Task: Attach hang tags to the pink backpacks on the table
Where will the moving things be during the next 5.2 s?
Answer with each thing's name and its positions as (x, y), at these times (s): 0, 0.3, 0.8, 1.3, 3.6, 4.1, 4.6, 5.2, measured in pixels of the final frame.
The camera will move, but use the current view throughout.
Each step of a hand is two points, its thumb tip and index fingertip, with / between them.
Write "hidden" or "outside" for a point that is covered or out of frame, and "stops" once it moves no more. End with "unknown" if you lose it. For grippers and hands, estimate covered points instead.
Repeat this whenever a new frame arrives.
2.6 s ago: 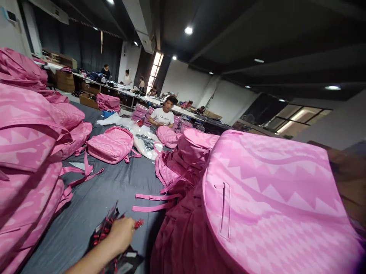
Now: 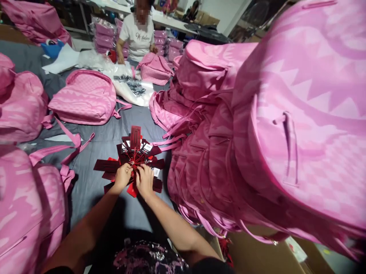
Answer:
red and black hang tag: hidden hidden (107, 176) (157, 179) (165, 204) (164, 209) (162, 204) (160, 199)
left hand: (131, 168)/(130, 168) (128, 171)/(130, 172) (121, 180)/(120, 183) (155, 190)/(159, 191) (167, 189)/(170, 191) (169, 193)/(172, 196) (175, 200)/(174, 201) (168, 199)/(165, 199)
right hand: (137, 170)/(136, 164) (129, 166)/(129, 171) (137, 161)/(135, 165) (174, 192)/(172, 193) (170, 202)/(171, 202) unknown

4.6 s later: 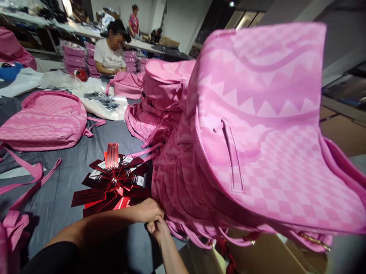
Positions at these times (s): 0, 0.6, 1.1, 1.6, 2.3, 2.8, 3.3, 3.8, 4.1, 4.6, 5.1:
red and black hang tag: (148, 227) (145, 221) (144, 203) (142, 200) stops
left hand: (160, 218)/(160, 219) (154, 219)/(151, 220) (154, 217)/(151, 220) (154, 220)/(152, 218) (151, 218)/(152, 223) (153, 216)/(153, 220) (151, 217)/(153, 220) (153, 216)/(155, 214) (154, 217)/(156, 216) unknown

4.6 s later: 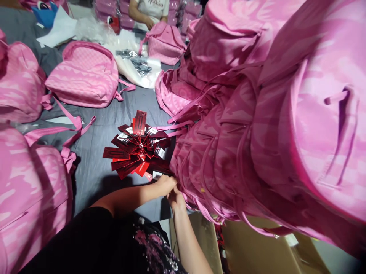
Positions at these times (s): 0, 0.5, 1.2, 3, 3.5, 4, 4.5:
red and black hang tag: (160, 168) (159, 168) (158, 169) hidden (140, 176) stops
red and black hang tag: hidden hidden hidden hidden (162, 192) (147, 190) (146, 185)
right hand: (172, 185)/(173, 186) (173, 185)/(174, 186) (173, 186)/(175, 187) (140, 151)/(143, 146) (170, 194)/(168, 192) (192, 199)/(194, 186) (196, 189)/(196, 184)

